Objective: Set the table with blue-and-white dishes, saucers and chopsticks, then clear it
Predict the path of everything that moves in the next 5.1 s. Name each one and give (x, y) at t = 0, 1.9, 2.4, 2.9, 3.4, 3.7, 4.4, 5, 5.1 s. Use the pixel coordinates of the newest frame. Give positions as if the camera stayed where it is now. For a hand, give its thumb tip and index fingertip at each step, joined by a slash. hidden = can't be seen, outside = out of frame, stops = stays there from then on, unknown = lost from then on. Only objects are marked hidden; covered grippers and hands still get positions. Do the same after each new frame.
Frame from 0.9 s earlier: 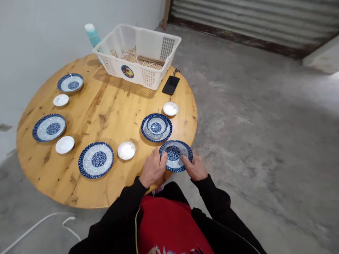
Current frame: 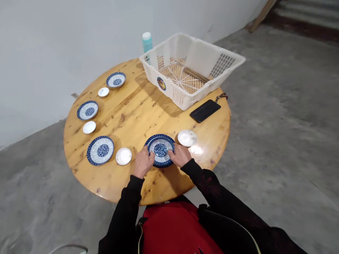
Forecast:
stack of small blue-and-white dishes: (160, 149) (163, 167) (167, 175) (251, 195) (287, 181) (270, 136) (218, 55) (176, 62) (171, 65)
left hand: (150, 151)/(151, 151) (154, 163)/(155, 153) unknown
right hand: (170, 150)/(172, 148) (169, 168)/(167, 159) (174, 181)/(172, 165) (272, 205)/(254, 180) (310, 185)/(284, 166) (283, 134)/(261, 127) (224, 51)/(213, 50) (183, 63)/(181, 60) (178, 65)/(176, 62)

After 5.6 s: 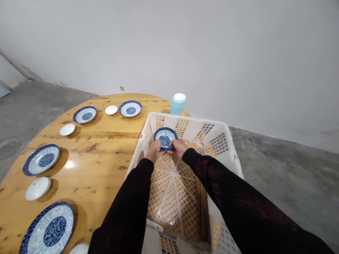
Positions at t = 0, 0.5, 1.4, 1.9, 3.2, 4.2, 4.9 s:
right hand: (167, 146)/(168, 141) (166, 144)/(166, 139) (174, 148)/(174, 150) outside outside outside outside

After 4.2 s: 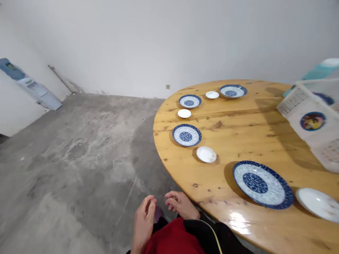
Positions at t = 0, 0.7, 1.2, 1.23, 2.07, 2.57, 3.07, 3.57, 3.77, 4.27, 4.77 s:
large blue-and-white plate: (233, 91) (233, 91) (233, 91) (233, 91) (233, 91) (233, 91) (233, 91) (237, 86) (237, 87) (223, 76) (189, 97)
left hand: (153, 201)/(156, 198) (133, 146)/(136, 150) (132, 119)/(135, 125) (133, 118)/(136, 124) (149, 98)/(151, 103) (170, 83)/(170, 89) (207, 76)/(204, 79) (228, 79)/(224, 82) (229, 80)/(227, 82) (214, 69)/(212, 71) (192, 84)/(189, 83)
right hand: (168, 201)/(164, 199) (140, 151)/(138, 151) (135, 125)/(133, 125) (136, 124)/(133, 125) (151, 106)/(151, 108) (163, 98)/(163, 101) (176, 94)/(175, 101) (183, 89)/(179, 95) (183, 90)/(179, 96) (186, 89)/(184, 94) (185, 93)/(184, 98)

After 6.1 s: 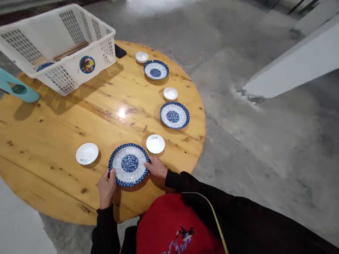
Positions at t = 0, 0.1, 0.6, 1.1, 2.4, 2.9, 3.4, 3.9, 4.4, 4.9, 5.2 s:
large blue-and-white plate: (129, 164) (129, 167) (152, 184) (241, 170) (188, 112) (178, 115) (176, 117) (175, 117) (191, 116) (227, 87) (232, 77)
left hand: (114, 170)/(114, 178) (114, 171)/(115, 180) (133, 192)/(135, 200) (224, 171)/(220, 178) (176, 122)/(177, 124) (171, 125)/(170, 128) (169, 126)/(168, 129) (168, 124)/(168, 127) (181, 124)/(181, 126) (217, 92)/(215, 95) (222, 83)/(223, 86)
right hand: (145, 164)/(144, 167) (145, 167)/(146, 170) (168, 178)/(170, 180) (253, 169)/(246, 171) unknown

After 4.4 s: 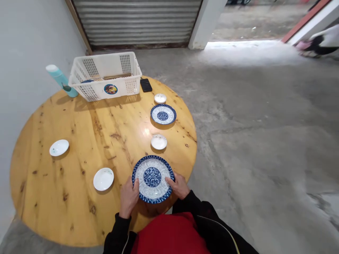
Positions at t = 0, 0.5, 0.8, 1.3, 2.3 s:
large blue-and-white plate: (153, 179) (224, 178) (244, 171) (212, 133) (171, 111)
left hand: (137, 178)/(138, 180) (204, 175)/(203, 177) (222, 169)/(223, 173) (200, 138)/(200, 140) (165, 119)/(163, 121)
right hand: (166, 177)/(165, 177) (241, 177)/(235, 180) (261, 168)/(256, 173) (221, 128)/(220, 132) (176, 105)/(176, 107)

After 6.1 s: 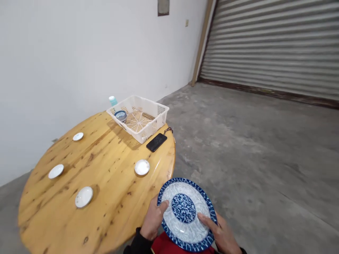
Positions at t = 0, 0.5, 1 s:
large blue-and-white plate: (186, 213) (214, 198) (186, 144)
left hand: (171, 201)/(173, 197) (200, 187)/(198, 186) (171, 141)/(170, 141)
right hand: (200, 212)/(195, 208) (223, 195)/(216, 193) (191, 141)/(188, 144)

